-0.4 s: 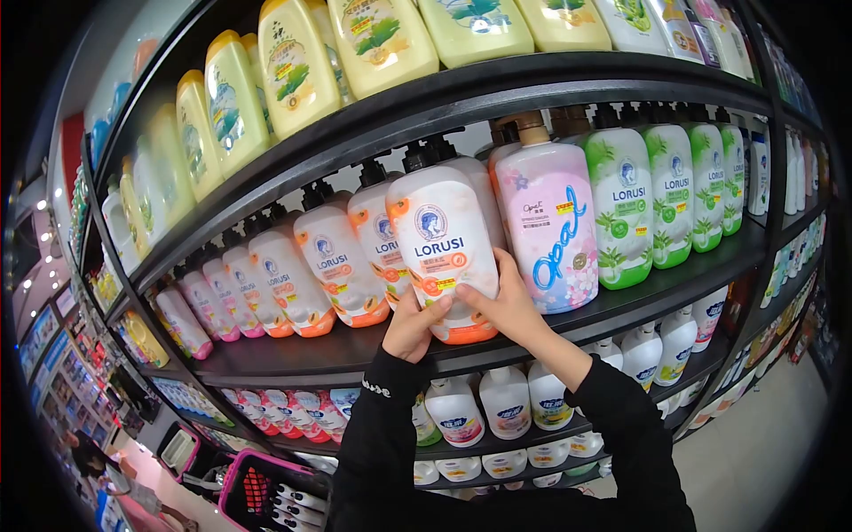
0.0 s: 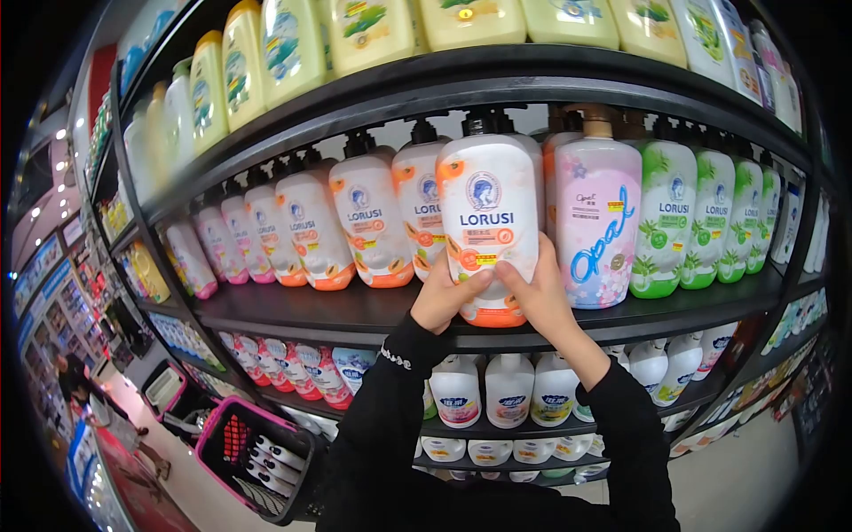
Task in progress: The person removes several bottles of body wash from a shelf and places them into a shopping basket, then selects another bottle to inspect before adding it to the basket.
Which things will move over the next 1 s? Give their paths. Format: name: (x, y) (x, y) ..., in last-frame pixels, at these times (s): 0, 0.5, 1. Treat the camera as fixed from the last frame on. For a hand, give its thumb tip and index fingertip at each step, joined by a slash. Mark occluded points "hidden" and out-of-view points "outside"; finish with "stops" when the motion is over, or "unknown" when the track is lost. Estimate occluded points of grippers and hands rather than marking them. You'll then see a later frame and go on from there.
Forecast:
white and orange LORUSI pump bottle: (487, 229) (488, 242) (468, 302)
left hand: (491, 272)/(483, 237) (489, 283)/(484, 249) (472, 372)/(447, 324)
right hand: (499, 266)/(525, 233) (502, 268)/(515, 245) (480, 362)/(505, 309)

